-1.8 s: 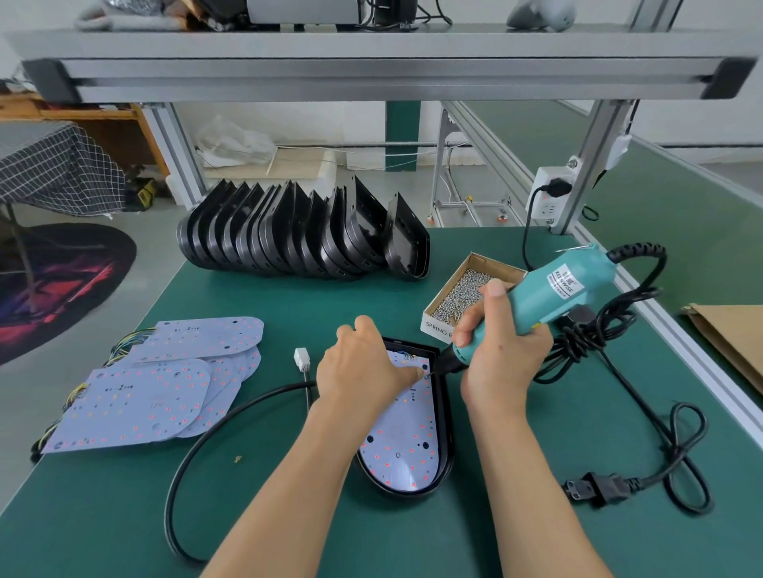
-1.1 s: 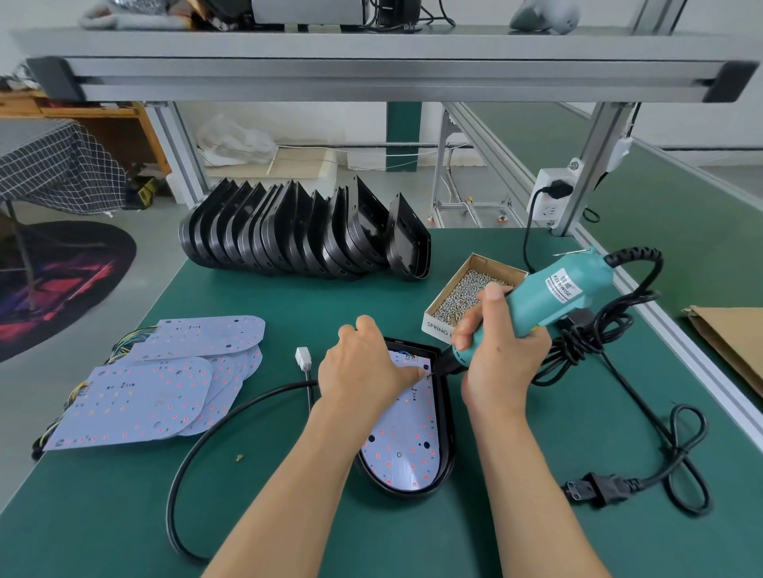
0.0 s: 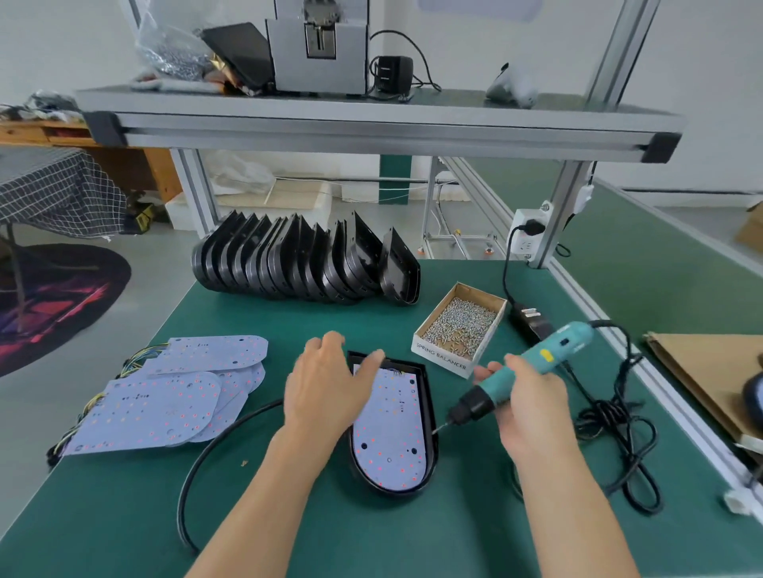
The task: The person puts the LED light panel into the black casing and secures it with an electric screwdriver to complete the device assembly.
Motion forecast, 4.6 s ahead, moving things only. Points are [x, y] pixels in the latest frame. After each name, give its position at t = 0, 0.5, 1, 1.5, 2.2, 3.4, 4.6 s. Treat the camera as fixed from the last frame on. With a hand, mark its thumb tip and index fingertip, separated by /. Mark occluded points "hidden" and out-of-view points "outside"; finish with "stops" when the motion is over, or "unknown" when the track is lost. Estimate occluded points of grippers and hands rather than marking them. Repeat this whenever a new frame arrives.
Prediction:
teal electric screwdriver: [520, 372] [495, 403] [486, 403] stops
black casing with fitted LED panel: [391, 423] [391, 423] [391, 423] [376, 410] [538, 448] outside outside
left hand: [377, 350]/[339, 345] [320, 426]/[284, 407] [295, 427]/[287, 417] [314, 419]/[310, 424] [451, 351]/[499, 374] outside [592, 422]/[626, 405]
right hand: [504, 356]/[505, 359] [480, 392]/[507, 401] [470, 402]/[503, 400] [422, 425]/[427, 431] [558, 403]/[584, 457] outside [605, 348]/[593, 338]

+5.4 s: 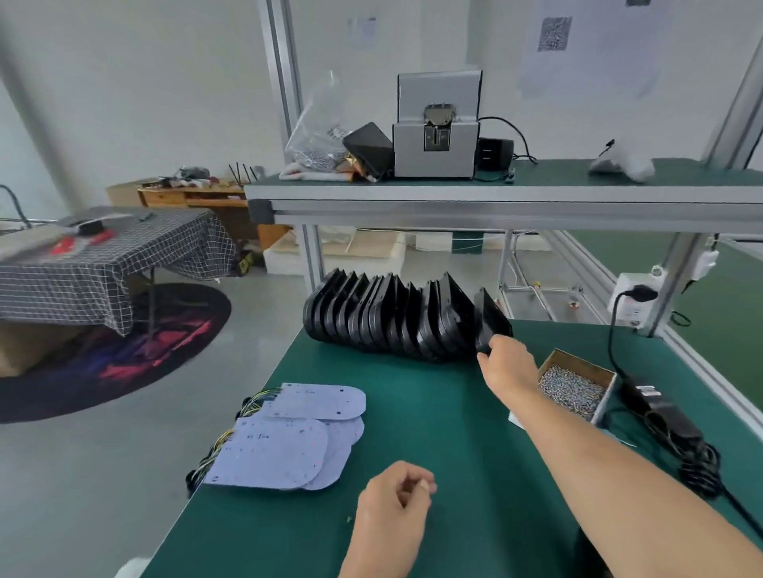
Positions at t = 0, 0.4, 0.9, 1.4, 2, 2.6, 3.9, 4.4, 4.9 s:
black plastic casing: [491, 324] [513, 316] [453, 481] [447, 489] stops
white LED panel with cable: [317, 402] [317, 402] [317, 402] [317, 402] [327, 397] [245, 394] [406, 419] [406, 400] [493, 484]
left hand: [418, 489]/[434, 490] [412, 489]/[426, 487] [310, 434]/[306, 418] [307, 449]/[294, 447] [304, 454]/[299, 435] [302, 453]/[297, 442] [253, 371]/[260, 373] [190, 306]/[199, 308] [355, 253]/[351, 298]
right hand: [484, 352]/[493, 360] [502, 344]/[516, 359] outside [352, 488]/[382, 488] [267, 387]/[274, 384] [200, 347]/[208, 356] [337, 333]/[334, 355] [373, 304]/[363, 319] [415, 345]/[406, 346]

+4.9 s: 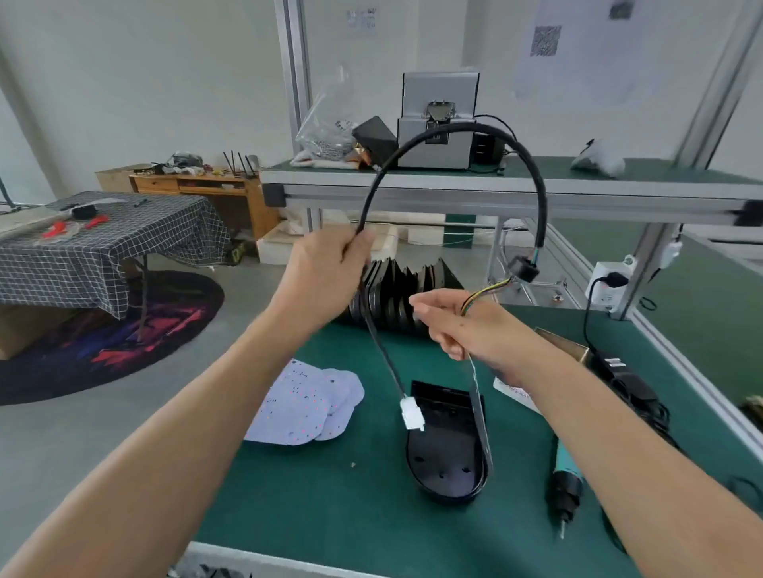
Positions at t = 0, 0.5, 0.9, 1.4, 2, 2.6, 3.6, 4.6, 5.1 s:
black plastic casing: [446, 441] [446, 441] [459, 442] [463, 434] [469, 425] [476, 407] [494, 379] [494, 397] [487, 362]
white LED panel with cable: [479, 417] [526, 426] [527, 441] [503, 447] [511, 457] [506, 452] [512, 422] [494, 449] [480, 457]
left hand: [368, 228]/[362, 268] [424, 310]/[414, 308] [433, 433]/[420, 432] [430, 410]/[421, 408] [458, 416]/[452, 383] [435, 356]/[447, 372] [446, 343]/[448, 326] [452, 325]/[437, 378] [448, 318]/[455, 352]
right hand: [416, 308]/[408, 310] [467, 334]/[489, 364] [470, 362]/[478, 367] [453, 357]/[460, 361] [453, 373]/[472, 393] [467, 366]/[470, 384] [496, 321]/[478, 350] [482, 339]/[501, 386] [502, 348]/[472, 351]

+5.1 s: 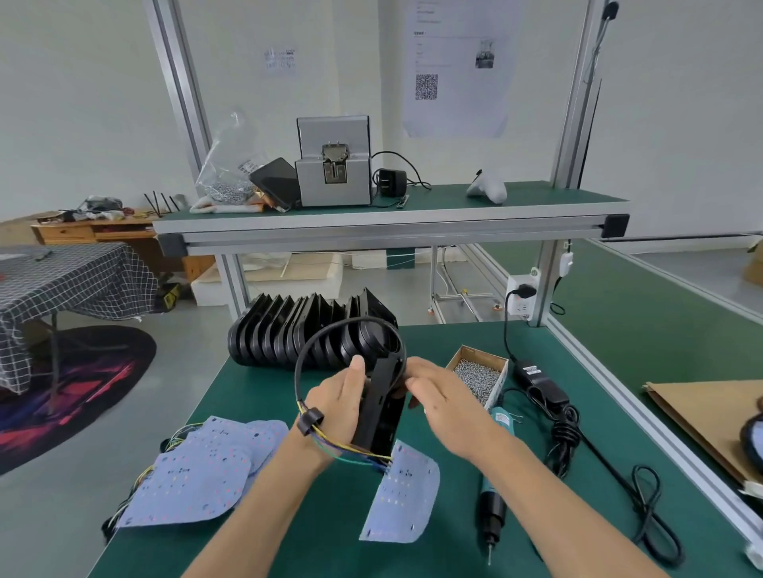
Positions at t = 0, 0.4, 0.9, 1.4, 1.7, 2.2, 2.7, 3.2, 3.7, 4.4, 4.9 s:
black plastic casing: [381, 403] [429, 377] [495, 329] [486, 291] [463, 330] [397, 391] [366, 411] [364, 413] [359, 417] [366, 432] [360, 433]
white LED panel with cable: [403, 495] [378, 525] [513, 476] [528, 456] [543, 474] [497, 499] [434, 509] [410, 541] [423, 528] [429, 515] [412, 500]
left hand: [357, 356]/[373, 388] [343, 369]/[311, 404] [273, 334]/[261, 380] [314, 368]/[303, 409] [352, 382]/[358, 392] [369, 338]/[393, 343] [334, 351]/[381, 346] [316, 356]/[369, 358] [306, 352]/[362, 355] [316, 357]/[327, 409] [315, 354]/[330, 399]
right hand: [411, 379]/[385, 385] [429, 355]/[431, 356] [512, 300]/[512, 294] [513, 265]/[499, 255] [471, 297]/[473, 293] [396, 347]/[401, 351] [364, 370]/[372, 372] [344, 383]/[347, 376] [358, 364]/[363, 343] [342, 391]/[335, 386] [346, 376]/[337, 374]

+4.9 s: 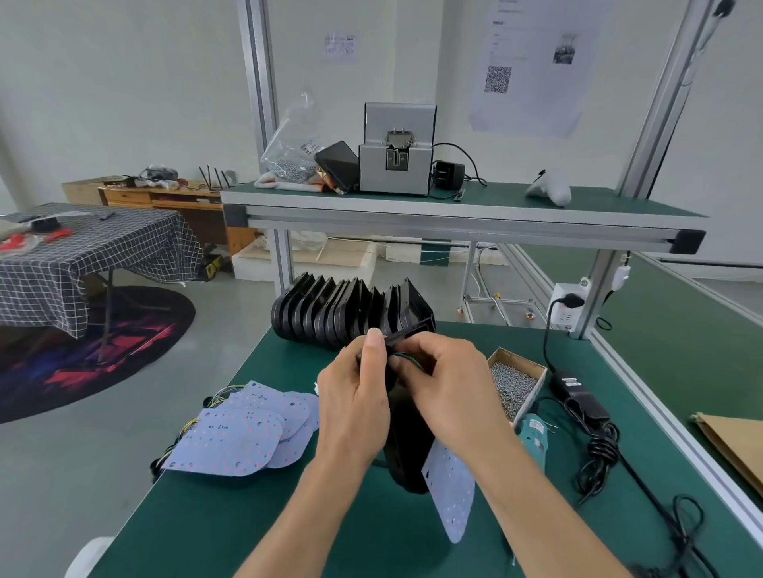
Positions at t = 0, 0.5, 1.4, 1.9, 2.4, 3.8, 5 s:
black plastic casing: [405, 415] [402, 387] [413, 381] [424, 380] [410, 394] [435, 408] [442, 416]
white LED panel with cable: [449, 486] [428, 489] [454, 500] [443, 428] [411, 444] [440, 402] [442, 416]
left hand: [372, 332]/[379, 378] [371, 327]/[398, 349] [366, 322]/[387, 350] [357, 328]/[418, 336] [368, 345]/[422, 361] [397, 372]/[432, 371] [404, 375]/[424, 378]
right hand: [394, 359]/[386, 355] [390, 359]/[394, 373] [444, 350]/[441, 334] [457, 345]/[434, 356] [443, 359]/[451, 318] [438, 336]/[447, 345] [447, 366]/[471, 346]

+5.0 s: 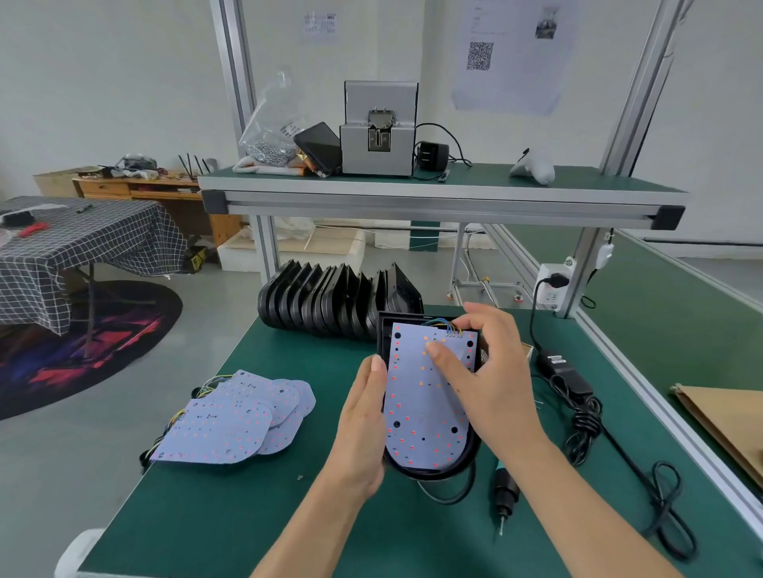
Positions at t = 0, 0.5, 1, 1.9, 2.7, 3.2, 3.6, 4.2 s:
black plastic casing: [428, 396] [423, 409] [428, 412] [424, 421] [420, 428] [423, 426] [419, 418] [421, 412]
white LED panel with cable: [428, 396] [424, 410] [430, 413] [424, 421] [419, 427] [422, 426] [418, 418] [420, 412]
left hand: [389, 357]/[410, 359] [410, 358]/[413, 356] [418, 364]/[419, 359] [409, 370]/[413, 369] [410, 373]/[413, 378] [413, 372]/[411, 386] [403, 369]/[396, 366] [402, 396]/[399, 357]
right hand: [433, 347]/[456, 326] [427, 359]/[439, 338] [431, 362]/[432, 347] [429, 365]/[439, 335] [432, 355]/[426, 347] [432, 354]/[433, 348] [428, 364]/[429, 343] [437, 358]/[440, 347]

